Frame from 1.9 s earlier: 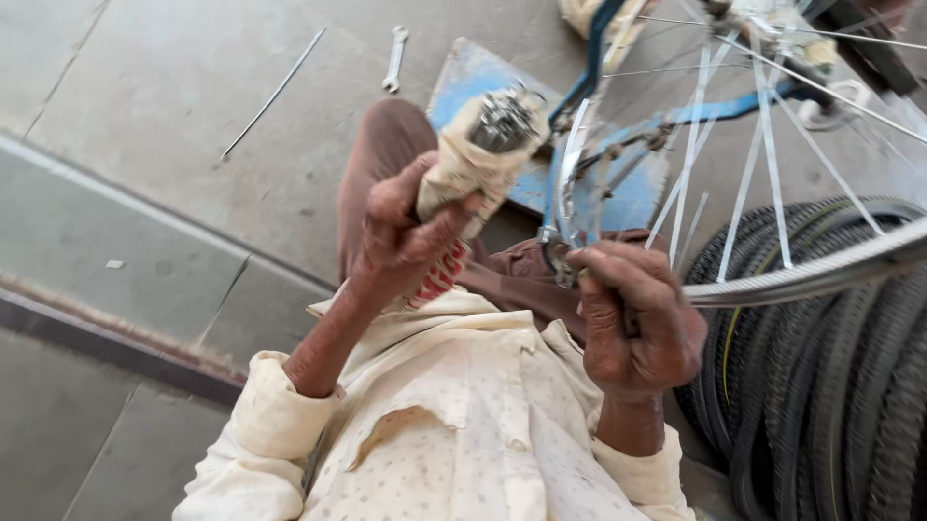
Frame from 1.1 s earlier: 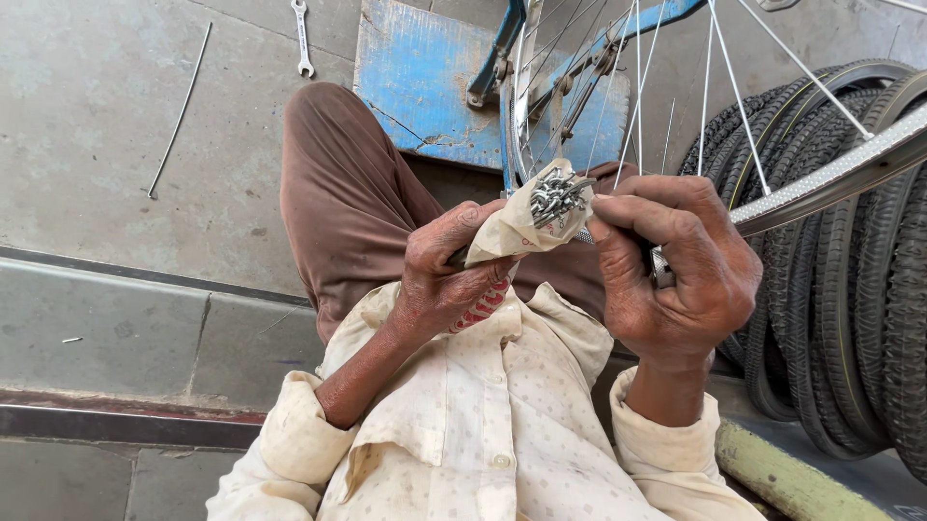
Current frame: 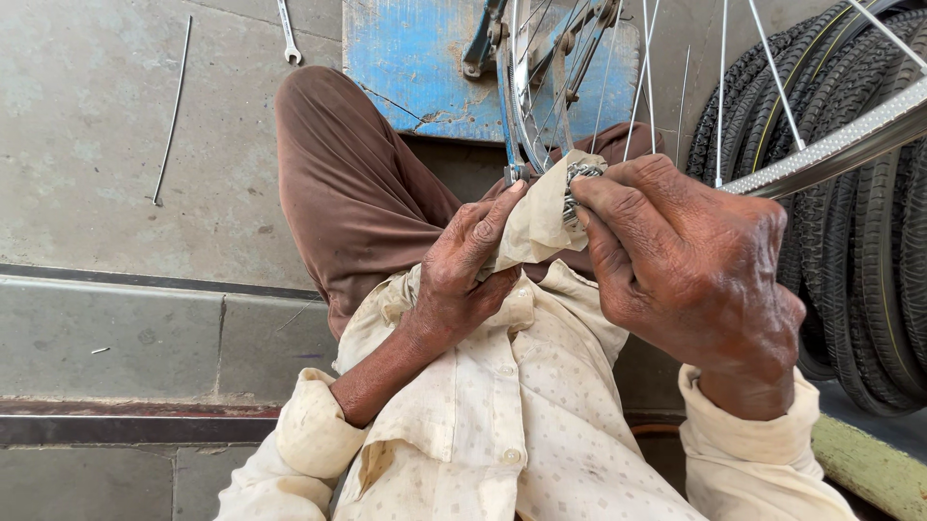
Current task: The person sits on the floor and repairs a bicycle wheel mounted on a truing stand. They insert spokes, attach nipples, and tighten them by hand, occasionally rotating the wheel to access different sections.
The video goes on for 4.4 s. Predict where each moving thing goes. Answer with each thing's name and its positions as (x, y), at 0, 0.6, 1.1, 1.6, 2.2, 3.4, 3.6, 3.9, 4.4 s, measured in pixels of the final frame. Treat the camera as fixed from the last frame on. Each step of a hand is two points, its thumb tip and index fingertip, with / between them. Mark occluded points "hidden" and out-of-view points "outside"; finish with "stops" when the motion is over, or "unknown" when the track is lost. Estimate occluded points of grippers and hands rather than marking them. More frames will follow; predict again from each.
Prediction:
wrapped bundle of spokes: (524, 234) (535, 227) (538, 218) (281, 182) (220, 313) (217, 300) stops
steel spoke: (584, 182) (661, 148) (674, 123) outside (784, 213) hidden hidden outside outside
bicycle wheel: (695, 65) (695, 65) (695, 65) (695, 65) (695, 65) (695, 65) outside outside outside
left hand: (519, 267)/(519, 186) (527, 260)/(526, 181) (530, 251)/(525, 179) (240, 161)/(246, 163) (177, 267)/(157, 265) unknown
right hand: (580, 214)/(582, 186) (748, 112)/(746, 92) (699, 117)/(685, 104) outside (857, 203)/(864, 184) (846, 187)/(859, 157) (859, 154)/(857, 112) (891, 173)/(860, 148) (831, 304)/(832, 327)

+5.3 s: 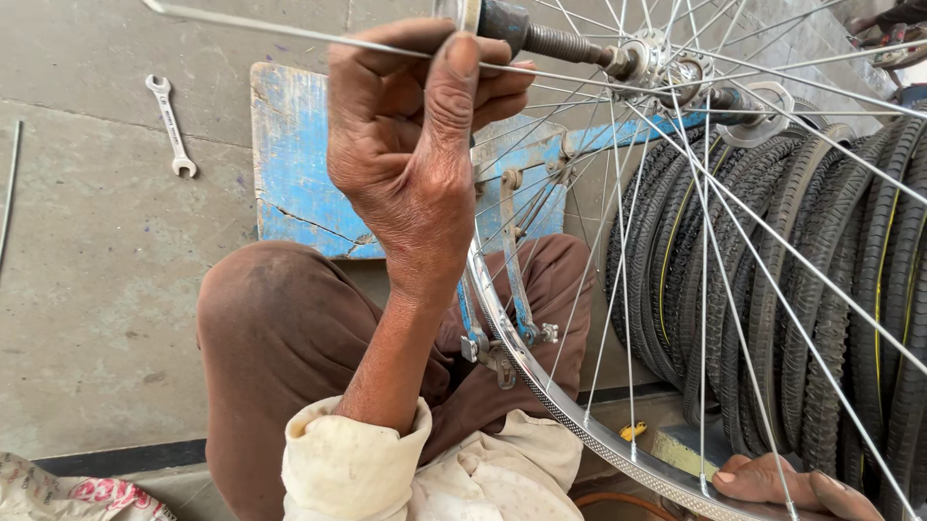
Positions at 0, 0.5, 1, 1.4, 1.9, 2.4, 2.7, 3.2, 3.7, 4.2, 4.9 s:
steel spoke: (413, 54) (494, 72) (567, 71) (552, 19) (564, 21) (702, 70) (705, 57) (705, 68) (668, 118) (615, 142) (568, 237)
bicycle wheel: (692, 181) (697, 180) (739, 212) stops
left hand: (463, 69)/(450, 56) (511, 85)/(498, 69) (578, 76)/(578, 67) (576, 13)/(569, 24) (453, 5)/outside (594, 78)/(613, 35) (583, 84)/(600, 13) (576, 90)/(623, 37) (564, 98)/(571, 67) (591, 195)/(569, 161) (572, 217)/(555, 166)
right hand: (809, 516)/(801, 460) (807, 490)/(757, 463) (769, 447)/(729, 418) (679, 64)/(685, 58) (688, 58)/(700, 76) (780, 126)/(769, 135) (774, 103)/(773, 113) (773, 113)/(769, 129) (710, 165)/(705, 157) (627, 147)/(619, 141) (587, 266)/(580, 256)

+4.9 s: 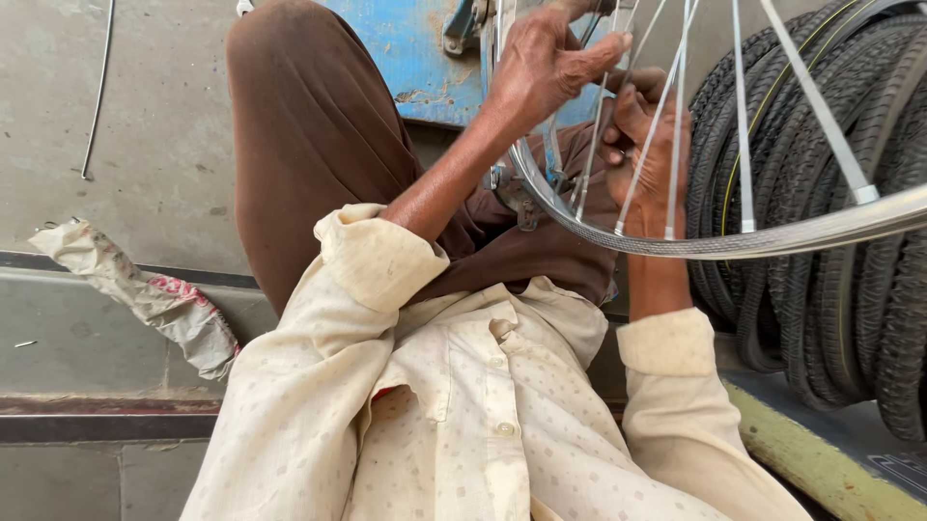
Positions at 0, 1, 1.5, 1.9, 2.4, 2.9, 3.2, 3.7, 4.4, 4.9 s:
steel spoke: (614, 65) (579, 83) (554, 112) (550, 119) hidden hidden hidden hidden hidden hidden
bicycle wheel: (695, 87) (695, 87) (695, 87) (695, 87) (725, 196) (478, 63) (465, 40) hidden hidden hidden
round metal spoke key: hidden (622, 107) hidden hidden hidden hidden hidden hidden hidden (676, 291)
small spoke nipple: hidden hidden hidden hidden hidden (604, 270) hidden hidden hidden (697, 232)
right hand: (630, 84)/(625, 82) (591, 72)/(604, 78) (549, 96)/(553, 91) (547, 98)/(545, 94) (684, 187)/(678, 192) (608, 266)/(612, 262) (597, 248)/(605, 249) (621, 243)/(625, 238) (725, 251)/(732, 243) (705, 254)/(710, 239)

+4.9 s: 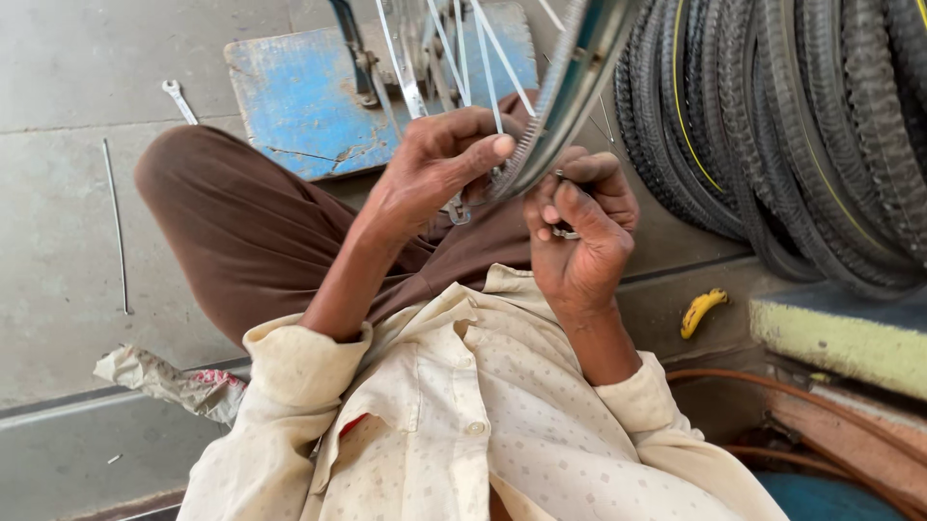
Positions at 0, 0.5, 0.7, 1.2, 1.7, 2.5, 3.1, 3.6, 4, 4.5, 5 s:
steel spoke: hidden hidden hidden (516, 138) (518, 141) hidden hidden hidden hidden hidden (519, 25)
bicycle wheel: (507, 65) (516, 77) (509, 63) (500, 32) (505, 56) (507, 62) (490, 42) outside outside outside (489, 6)
round metal spoke key: (565, 232) (593, 257) (610, 246) (648, 197) (642, 201) (643, 191) (636, 175) (628, 165) (644, 156) (640, 156) (722, 166)
small spoke nipple: (558, 174) (535, 233) (551, 215) (575, 139) (572, 141) (559, 139) hidden hidden hidden hidden hidden
left hand: (508, 147)/(516, 136) (505, 142)/(520, 111) (519, 111)/(539, 58) (542, 93)/(561, 41) (547, 103)/(564, 55) (555, 97)/(572, 51) (519, 92)/(502, 28) (557, 88)/(584, 90) (560, 82)/(595, 74) (559, 65)/(590, 83) (541, 73)/(583, 80)
right hand: (572, 189)/(573, 175) (535, 242)/(548, 226) (546, 219)/(566, 212) (564, 148)/(592, 146) (561, 151)/(593, 142) (556, 134)/(585, 127) (551, 119)/(585, 120) (555, 110)/(582, 106) (568, 111)/(596, 96) (552, 118)/(584, 92) (666, 117)/(703, 107)

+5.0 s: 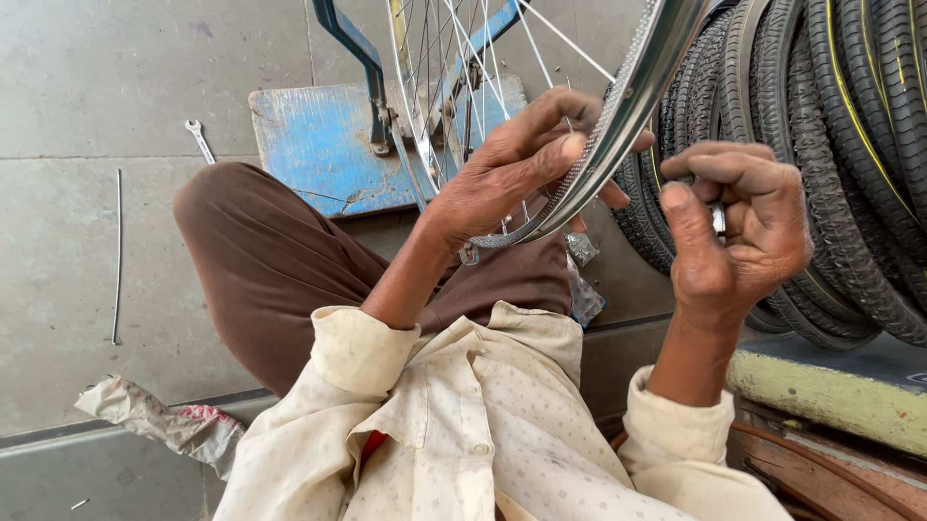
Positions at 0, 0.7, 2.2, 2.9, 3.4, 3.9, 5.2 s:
steel spoke: (558, 101) hidden (511, 141) (476, 171) (473, 172) (462, 176) (458, 161)
bicycle wheel: (543, 87) (528, 97) (536, 113) (554, 157) stops
round metal spoke key: (717, 221) (585, 259) (585, 257) (547, 200) (514, 181) (491, 186) (500, 197)
small spoke nipple: hidden hidden (535, 187) (504, 215) (487, 229) stops
left hand: (577, 140)/(605, 147) (561, 139)/(590, 152) (536, 197)/(560, 198) (507, 236)/(512, 222) (486, 193)/(492, 185) (477, 177)/(495, 183) (489, 181)/(492, 188)
right hand: (670, 180)/(700, 174) (592, 242)/(593, 236) (593, 237)/(589, 231) (556, 202)/(554, 181) (526, 189)/(528, 162) (497, 195)/(502, 165) (520, 185)/(518, 172)

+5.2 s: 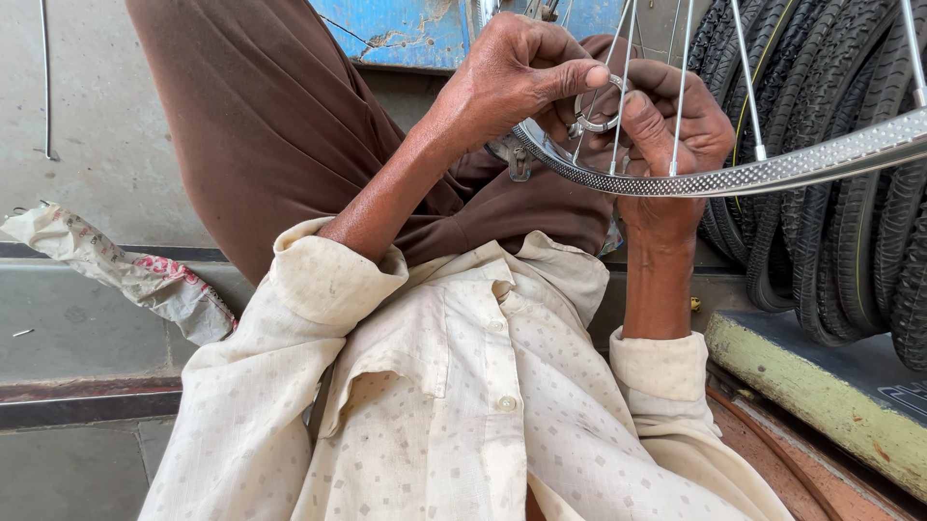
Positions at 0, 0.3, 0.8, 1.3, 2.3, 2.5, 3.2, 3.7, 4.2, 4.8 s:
round metal spoke key: (601, 103) (608, 94) (586, 129) (577, 129) (550, 126) (559, 123) (557, 125) (547, 126) (554, 125) (541, 131)
small spoke nipple: (577, 149) (577, 149) (577, 149) (573, 156) (548, 151) (549, 146) (549, 152) (546, 147) (547, 151) hidden
left hand: (599, 75)/(587, 84) (595, 61)/(604, 63) (611, 104)/(586, 110) (579, 105)/(591, 106) (571, 104)/(562, 107) (574, 123)/(568, 92) (564, 130)/(574, 116) (571, 110)/(558, 103) (553, 129)/(565, 109) (579, 92)/(558, 71)
right hand: (641, 95)/(641, 74) (625, 105)/(641, 79) (612, 136)/(625, 112) (601, 133)/(575, 125) (580, 120)/(559, 113) (590, 133)/(565, 121) (582, 132)/(554, 111) (578, 118)/(552, 108) (583, 150)/(551, 117) (571, 115)/(553, 100)

